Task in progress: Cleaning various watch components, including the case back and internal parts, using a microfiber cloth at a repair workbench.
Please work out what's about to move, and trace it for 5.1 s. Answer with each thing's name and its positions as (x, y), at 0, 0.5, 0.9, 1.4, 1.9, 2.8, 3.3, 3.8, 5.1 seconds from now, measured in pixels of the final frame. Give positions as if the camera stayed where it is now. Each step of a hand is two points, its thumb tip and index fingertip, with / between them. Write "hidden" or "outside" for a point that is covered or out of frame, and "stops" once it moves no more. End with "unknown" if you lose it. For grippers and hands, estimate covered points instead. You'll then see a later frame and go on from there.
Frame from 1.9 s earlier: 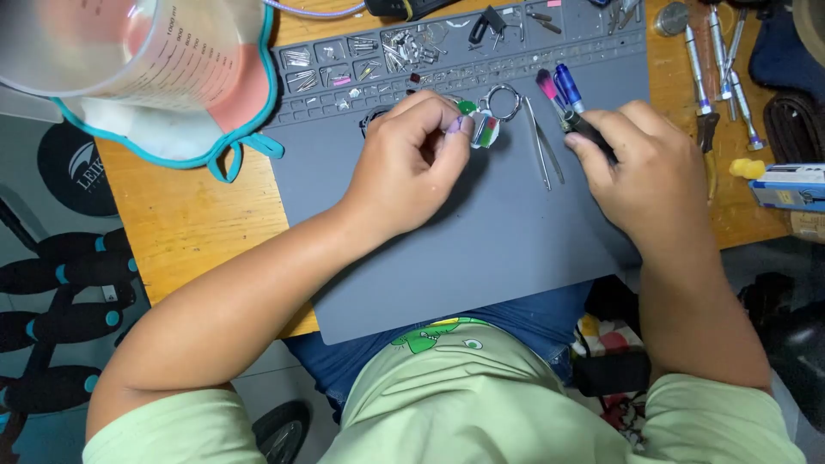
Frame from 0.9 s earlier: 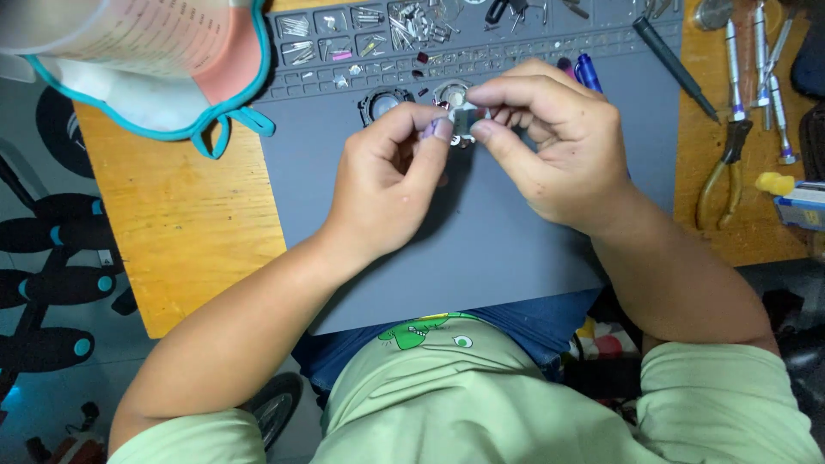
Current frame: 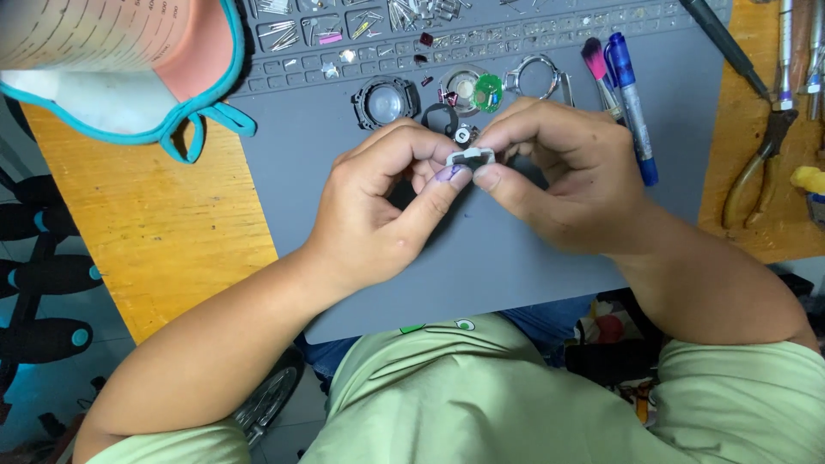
white plastic watch module frame: (470, 157) (477, 168) (469, 158) (476, 168) (471, 162) (432, 114) (464, 151) (458, 149) (438, 143)
small dark LCD glass: (472, 161) (477, 172) (470, 161) (476, 171) (472, 165) (520, 136) hidden hidden (494, 145)
multicolored display backing film: hidden hidden hidden hidden hidden (432, 112) (464, 152) (467, 166) (494, 130)
left hand: (460, 172)/(457, 167) (462, 177)/(461, 179) (456, 171)/(454, 167) (463, 179)/(462, 180) (458, 175)/(458, 177) (427, 133)/(417, 142) (460, 166)/(453, 170) (456, 166)/(453, 173) (419, 131)/(388, 54)
right hand: (481, 166)/(478, 150) (492, 182)/(492, 169) (491, 176)/(481, 151) (493, 170)/(487, 166) (487, 172)/(489, 135) (520, 160)/(514, 119) (491, 155)/(484, 116) (484, 166)/(459, 158) (578, 80)/(546, 46)

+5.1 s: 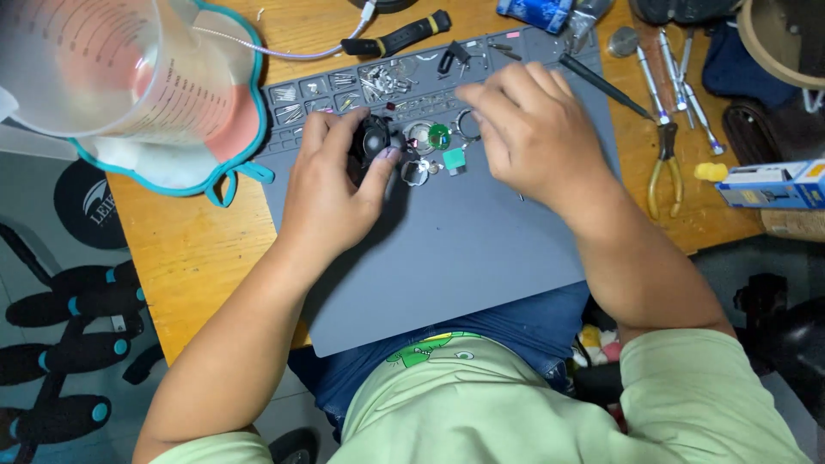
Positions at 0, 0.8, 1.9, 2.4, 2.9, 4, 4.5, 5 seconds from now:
black watch case: (373, 139) (364, 141) (328, 139) (326, 140) (427, 237) (442, 218) (485, 149) (463, 144)
navy microfiber cloth: (740, 71) (740, 71) (707, 62) (728, 109) (459, 205) (440, 198) (463, 177) (438, 164)
left hand: (392, 155)/(367, 111) (341, 134)/(384, 116) (296, 134)/(363, 111) (289, 134)/(351, 107) (415, 256)/(456, 229) (434, 221)/(431, 190) (403, 179)/(412, 146) (392, 202)/(415, 169)
right hand: (488, 111)/(461, 94) (720, 70)/(715, 64) (742, 32)/(749, 49) unknown

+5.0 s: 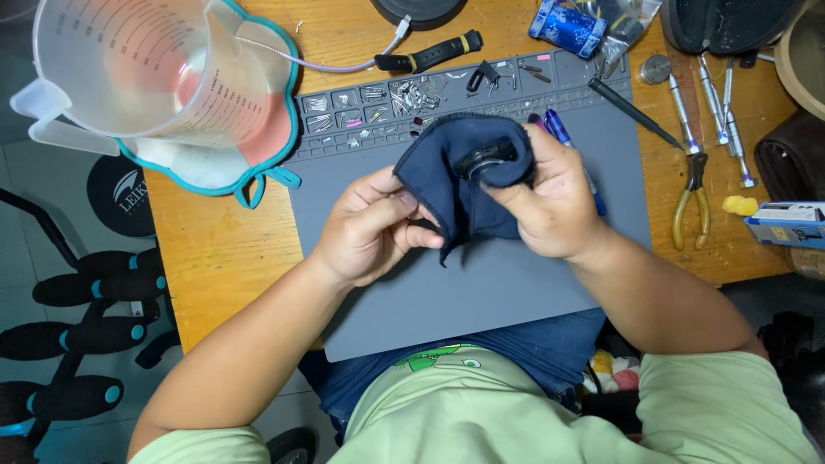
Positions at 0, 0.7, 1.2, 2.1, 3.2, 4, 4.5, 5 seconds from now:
black watch case: (487, 160) (448, 196) (453, 198) (442, 191) (440, 187) (441, 194) (444, 194) (445, 201)
navy microfiber cloth: (462, 178) (466, 206) (469, 207) (466, 199) (459, 202) (460, 213) (464, 209) (465, 216)
left hand: (412, 211)/(438, 181) (434, 207)/(430, 213) (439, 211)/(432, 220) (425, 194)/(433, 197) (428, 200)/(431, 220) (431, 200)/(424, 220) (434, 204)/(433, 203) (437, 208)/(435, 218)
right hand: (479, 175)/(478, 141) (452, 197)/(454, 195) (467, 179)/(468, 197) (478, 181)/(470, 201) (458, 196)/(451, 195) (458, 200)/(463, 207) (458, 190)/(465, 201) (459, 199)/(466, 204)

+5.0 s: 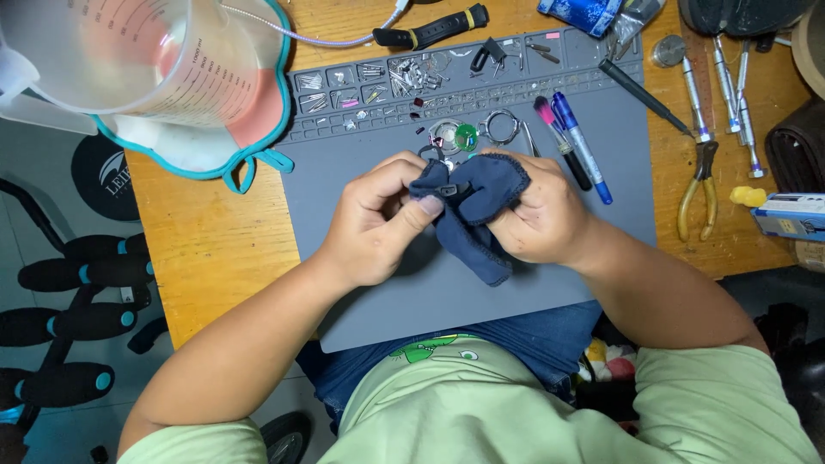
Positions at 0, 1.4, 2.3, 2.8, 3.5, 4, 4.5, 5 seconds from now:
black watch case: (450, 189) (456, 203) (461, 190) (449, 183) (467, 199) hidden hidden hidden
navy microfiber cloth: (473, 206) (479, 218) (478, 206) (458, 205) (483, 202) (474, 208) (461, 189) (478, 197)
left hand: (442, 196)/(439, 207) (454, 209)/(442, 210) (440, 200)/(449, 193) (433, 186)/(438, 180) (454, 213)/(461, 169) (458, 217)/(460, 167) (438, 205)/(455, 151) (455, 205)/(462, 158)
right hand: (466, 187)/(472, 193) (462, 195)/(472, 192) (478, 178)/(474, 180) (461, 184)/(458, 179) (462, 189)/(465, 183) (470, 187)/(468, 184) (465, 178)/(453, 170) (473, 185)/(461, 176)

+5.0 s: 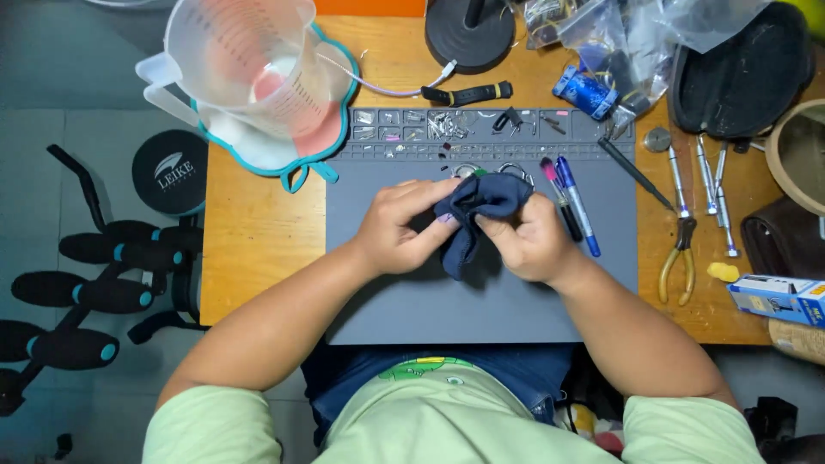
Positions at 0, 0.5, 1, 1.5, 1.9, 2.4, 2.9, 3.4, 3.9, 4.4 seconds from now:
black watch case: hidden (487, 181) (481, 188) (475, 195) (483, 186) (478, 183) (484, 179) (492, 186) (482, 182) (477, 175)
navy microfiber cloth: (478, 210) (492, 195) (495, 205) (485, 201) (496, 191) (493, 197) (495, 193) (499, 196) (506, 199) (496, 179)
left hand: (459, 212)/(470, 177) (474, 197)/(482, 161) (473, 205)/(482, 181) (466, 190)/(474, 177) (459, 189)/(473, 160) (458, 192)/(462, 181) (461, 186)/(470, 179) (466, 200)/(478, 189) (460, 187)/(464, 184) (458, 180)/(463, 179)
right hand: (476, 201)/(468, 193) (493, 181)/(489, 190) (483, 190)/(490, 191) (483, 194)/(481, 198) (494, 194)/(493, 181) (483, 206)/(489, 178) (504, 176)/(490, 161) (516, 166)/(496, 169) (535, 179)/(500, 165) (497, 184)/(488, 163)

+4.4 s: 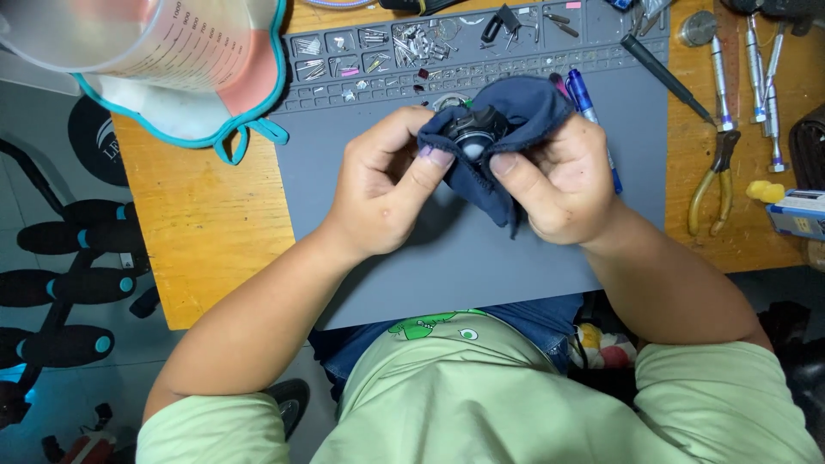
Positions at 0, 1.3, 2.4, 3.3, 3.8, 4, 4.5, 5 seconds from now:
black watch case: (473, 138) (478, 154) (485, 138) (505, 130) (488, 131) (490, 137) (460, 129) (471, 144)
navy microfiber cloth: (500, 142) (494, 136) (495, 141) (482, 125) (486, 125) (495, 142) (525, 91) (497, 153)
left hand: (447, 151)/(453, 147) (466, 165)/(464, 152) (428, 133)/(446, 124) (407, 108)/(428, 80) (442, 154)/(418, 85) (455, 163)/(441, 136) (437, 145)/(429, 114) (455, 157)/(443, 130)
right hand: (501, 149)/(486, 116) (494, 136)/(480, 134) (517, 128)/(494, 111) (543, 117)/(511, 79) (525, 123)/(510, 86) (522, 127)/(512, 90) (597, 93)/(571, 57) (489, 168)/(503, 117)

